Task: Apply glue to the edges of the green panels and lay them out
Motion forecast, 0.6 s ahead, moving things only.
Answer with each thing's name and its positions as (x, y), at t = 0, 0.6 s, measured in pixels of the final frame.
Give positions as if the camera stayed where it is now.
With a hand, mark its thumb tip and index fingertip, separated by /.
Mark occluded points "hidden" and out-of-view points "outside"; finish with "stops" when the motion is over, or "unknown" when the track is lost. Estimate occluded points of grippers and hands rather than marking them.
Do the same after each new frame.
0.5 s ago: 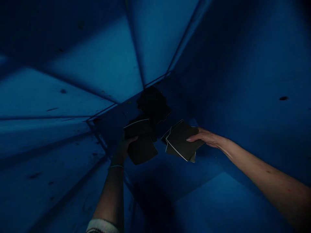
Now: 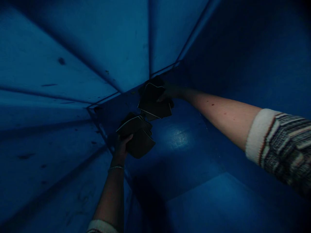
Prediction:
bunch of dark green panels: (137, 135) (154, 167)
bunch of dark green panels: (155, 100) (180, 148)
left hand: (133, 135)/(127, 128) (150, 162)/(146, 150)
right hand: (158, 101)/(154, 93) (184, 146)/(184, 144)

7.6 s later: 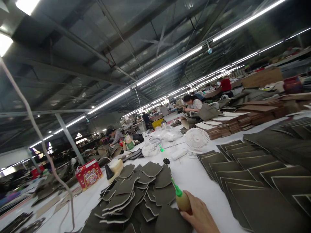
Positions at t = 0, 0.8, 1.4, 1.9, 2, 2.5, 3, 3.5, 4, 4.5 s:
glue bottle with green nozzle: (183, 201) outside outside outside outside outside outside outside outside outside
dark green notched panel: (171, 221) (171, 221) outside (160, 223) outside outside outside outside outside outside
right hand: (187, 214)/(183, 194) outside/(213, 217) outside outside outside outside outside outside outside outside

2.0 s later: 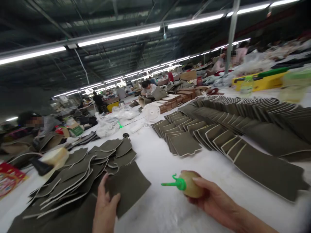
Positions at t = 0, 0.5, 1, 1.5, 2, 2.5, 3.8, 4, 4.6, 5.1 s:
glue bottle with green nozzle: (190, 184) (184, 189) (192, 188) (187, 185) (171, 192) (172, 188) (177, 198) (178, 214) (179, 220) (179, 206)
dark green notched panel: (127, 188) (146, 221) (144, 218) (138, 212) (138, 213) stops
left hand: (117, 191)/(107, 175) (147, 231)/(142, 212) (157, 229)/(153, 217) (147, 213)/(149, 199) (144, 211)/(152, 193) stops
right hand: (192, 179)/(183, 174) (182, 184)/(177, 177) (188, 190)/(187, 170) (182, 193)/(184, 170) (167, 203)/(165, 180) (168, 196)/(166, 177) (174, 211)/(173, 188) (175, 219)/(173, 194) (176, 227)/(174, 200) (177, 215)/(176, 190)

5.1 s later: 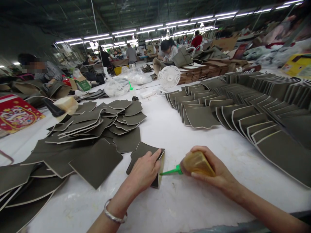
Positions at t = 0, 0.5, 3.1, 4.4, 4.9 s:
glue bottle with green nozzle: (196, 165) (197, 152) (266, 145) (235, 168) (209, 163)
dark green notched panel: (146, 163) (146, 163) (153, 160) (150, 168) (149, 168)
left hand: (157, 160)/(162, 150) (157, 159)/(164, 150) (144, 180)/(156, 163) (158, 172)/(166, 157) (159, 172)/(168, 157)
right hand: (193, 170)/(193, 152) (192, 158)/(196, 142) (281, 141)/(261, 130) (226, 173)/(230, 147) (201, 170)/(202, 150)

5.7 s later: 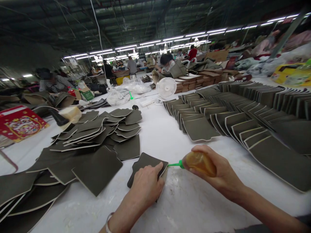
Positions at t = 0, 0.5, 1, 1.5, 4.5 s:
glue bottle with green nozzle: (199, 164) (199, 181) (201, 188) (204, 189) outside
dark green notched panel: (148, 173) (148, 174) (150, 175) (151, 175) (206, 133)
left hand: (158, 178)/(163, 164) (160, 177)/(163, 163) (162, 177)/(163, 163) (163, 177)/(164, 163) (200, 144)/(195, 141)
right hand: (193, 168)/(193, 154) (193, 183)/(192, 165) (195, 192)/(195, 172) (198, 194)/(198, 174) outside

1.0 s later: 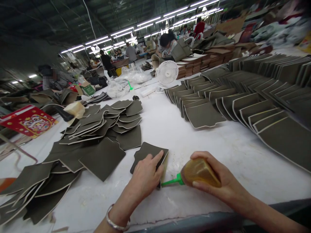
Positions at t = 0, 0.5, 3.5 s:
glue bottle with green nozzle: (199, 173) (202, 175) outside
dark green notched panel: (149, 162) (150, 162) (207, 118)
left hand: (161, 164)/(163, 151) (162, 164)/(164, 151) (200, 131)/(195, 127)
right hand: (193, 178)/(193, 159) (196, 180)/(196, 160) outside

